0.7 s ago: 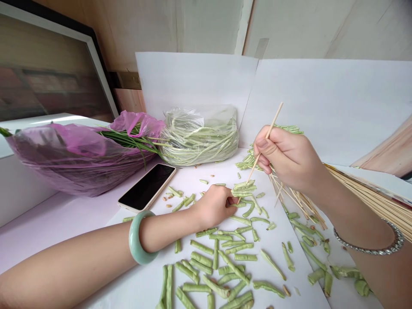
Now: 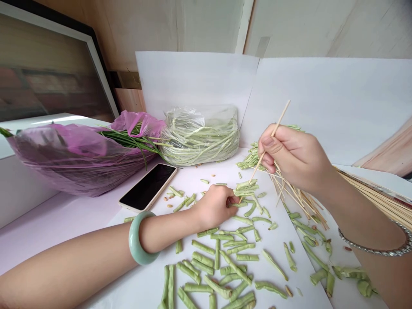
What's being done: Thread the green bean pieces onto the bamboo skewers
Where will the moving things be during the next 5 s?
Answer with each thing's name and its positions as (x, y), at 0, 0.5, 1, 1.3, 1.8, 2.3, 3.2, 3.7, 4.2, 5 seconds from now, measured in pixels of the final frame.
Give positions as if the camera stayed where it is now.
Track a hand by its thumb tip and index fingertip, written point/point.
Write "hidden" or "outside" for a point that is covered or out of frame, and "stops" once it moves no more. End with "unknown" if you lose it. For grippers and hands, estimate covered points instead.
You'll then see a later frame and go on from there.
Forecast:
bamboo skewer loaded with beans: (265, 152) (296, 133) (281, 140) (278, 143) (282, 144) (284, 139) (274, 146) (272, 140) (294, 128) (303, 118)
left hand: (236, 209)/(238, 209) (243, 188)/(237, 189) (243, 190)/(236, 192) (243, 189)/(235, 192) (244, 191)/(237, 191) (244, 192)/(239, 191) (248, 196)/(239, 195) (245, 189)/(239, 192) (245, 190)/(240, 190) (243, 189)/(237, 185)
right hand: (263, 136)/(266, 154) (311, 98)/(316, 119) (289, 113)/(294, 128) (283, 117)/(295, 131) (288, 118)/(300, 135) (293, 114)/(296, 131) (266, 132)/(280, 149) (262, 138)/(260, 147) (286, 117)/(289, 132) (284, 125)/(282, 140)

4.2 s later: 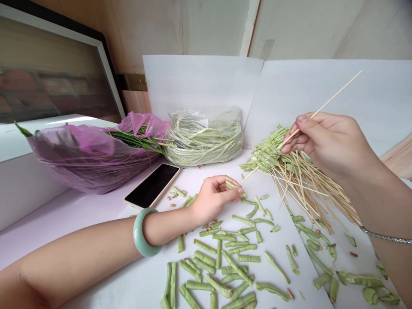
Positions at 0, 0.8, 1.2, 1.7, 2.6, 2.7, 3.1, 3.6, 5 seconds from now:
bamboo skewer loaded with beans: (297, 130) (307, 121) (310, 120) (312, 119) (266, 140) (268, 139) (264, 144) (270, 140) (256, 150)
left hand: (248, 191)/(243, 191) (246, 190)/(240, 186) (246, 192)/(242, 189) (246, 192)/(242, 189) (248, 194)/(242, 192) (248, 193)/(243, 191) (246, 188)/(246, 196) (247, 189)/(244, 194) (240, 179)/(237, 183)
right hand: (290, 119)/(292, 134) (287, 127)/(285, 142) (292, 125)/(289, 141) (295, 120)/(292, 136) (252, 145)/(257, 160) (252, 145)/(257, 160) (248, 142)/(255, 159) (257, 136)/(262, 153) (245, 144)/(251, 160)

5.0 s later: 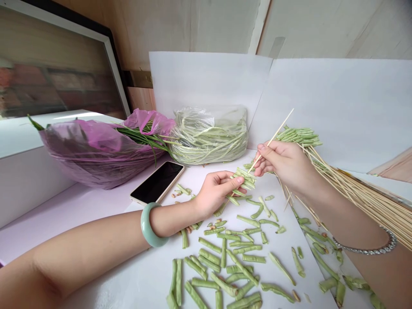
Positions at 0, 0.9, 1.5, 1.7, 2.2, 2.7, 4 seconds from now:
bamboo skewer loaded with beans: (264, 150) (264, 151) (259, 153) (262, 150) (259, 152) (260, 161) (327, 141)
green bean piece: (237, 191) (238, 193) (237, 197) (238, 196) (236, 197) (237, 202) hidden
left hand: (247, 178)/(243, 183) (249, 180)/(246, 185) (249, 181)/(246, 186) (249, 181)/(246, 187) (250, 181)/(248, 185) (253, 186)/(248, 182) (230, 167)/(231, 166)
right hand: (253, 143)/(258, 160) (253, 143)/(259, 160) (248, 147)/(254, 164) (251, 146)/(256, 162) (245, 151)/(251, 166) (279, 141)/(283, 113) (368, 170)/(393, 175)

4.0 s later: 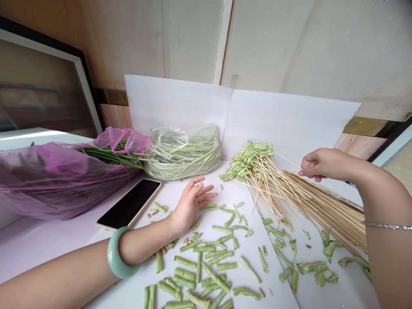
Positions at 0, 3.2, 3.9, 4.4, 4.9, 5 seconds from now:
bamboo skewer: hidden hidden hidden (351, 235) (299, 200) (315, 200)
left hand: (202, 180)/(204, 180) (211, 188)/(209, 185) (222, 203)/(219, 194) (224, 221)/(229, 201) (221, 223)/(229, 221) (219, 230)/(225, 228)
right hand: (300, 174)/(312, 177) (356, 216)/(344, 212) unknown

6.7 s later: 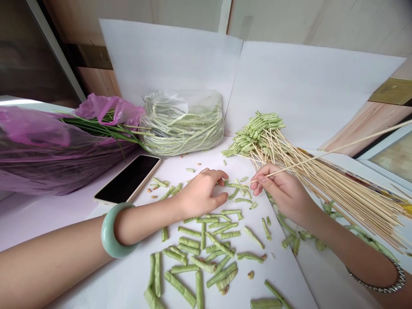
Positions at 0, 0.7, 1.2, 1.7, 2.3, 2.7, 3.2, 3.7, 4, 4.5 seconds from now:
bamboo skewer: (315, 157) (318, 156) (322, 152) (320, 170) (311, 180) (307, 184) (303, 191) (302, 201) (302, 200) (299, 207)
green bean piece: (243, 187) (241, 187) (240, 185) (239, 184) (234, 186) (234, 184) (231, 186) (232, 191) (233, 193) (237, 203)
green bean piece: (232, 185) (232, 185) (220, 182) (226, 184) (230, 186) (230, 185) (227, 186) (228, 190) (229, 193) (232, 199)
left hand: (226, 195)/(229, 183) (215, 191)/(222, 182) (207, 182)/(214, 184) (230, 180)/(224, 168) (232, 182)/(231, 171) (231, 187)/(232, 171) (232, 188)/(231, 173) (233, 193)/(234, 176) (234, 197)/(235, 175) (237, 204)/(240, 180)
right hand: (257, 176)/(255, 186) (256, 171)/(254, 178) (258, 170)/(258, 177) (266, 174)/(265, 181) (262, 179)/(261, 188) (259, 180)/(260, 188) (254, 187)/(255, 192) (251, 192)/(250, 197) (249, 193)/(248, 198) (243, 201)/(243, 207)

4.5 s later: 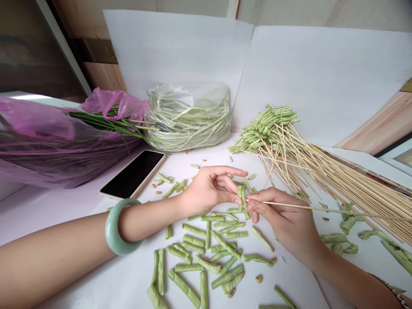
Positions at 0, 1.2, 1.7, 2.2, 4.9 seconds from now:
bamboo skewer: (319, 209) (306, 190) (305, 192) (313, 231) (279, 260)
green bean piece: (245, 202) (252, 193) (249, 196) (250, 213) (231, 235)
green bean piece: (241, 197) (247, 193) (244, 197) (243, 210) (227, 233)
green bean piece: hidden (117, 240) (158, 223) (203, 205) (219, 234)
left hand: (246, 203)/(249, 177) (175, 188)/(177, 190) (128, 217)/(122, 231) (213, 206)/(208, 204) (178, 182)/(186, 182)
right hand: (252, 200)/(252, 206) (271, 190)/(272, 194) (268, 193)/(269, 198) (271, 223)/(288, 233) (255, 245)/(264, 271)

